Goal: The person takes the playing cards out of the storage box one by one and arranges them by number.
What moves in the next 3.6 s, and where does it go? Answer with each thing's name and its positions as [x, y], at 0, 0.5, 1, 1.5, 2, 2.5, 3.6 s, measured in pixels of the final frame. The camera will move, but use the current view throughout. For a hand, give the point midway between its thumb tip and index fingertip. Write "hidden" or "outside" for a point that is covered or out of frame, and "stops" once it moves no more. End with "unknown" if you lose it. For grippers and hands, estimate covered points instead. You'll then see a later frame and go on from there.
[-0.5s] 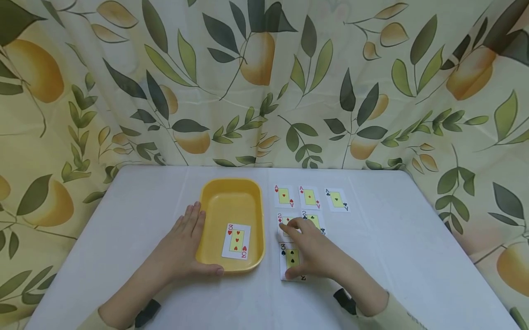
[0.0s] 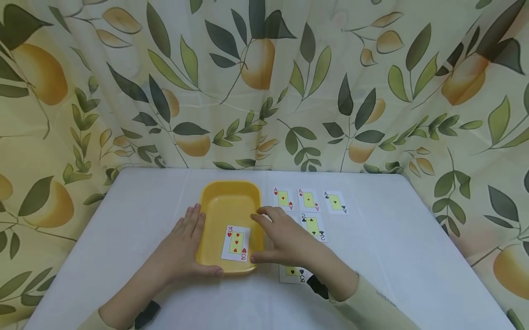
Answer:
three of hearts playing card: [236, 243] [235, 245] [233, 245] [232, 252] [229, 250] [227, 248] [289, 235]
right hand: [259, 237] [241, 248] [239, 250] [236, 253] [231, 255] [226, 249] [287, 235]

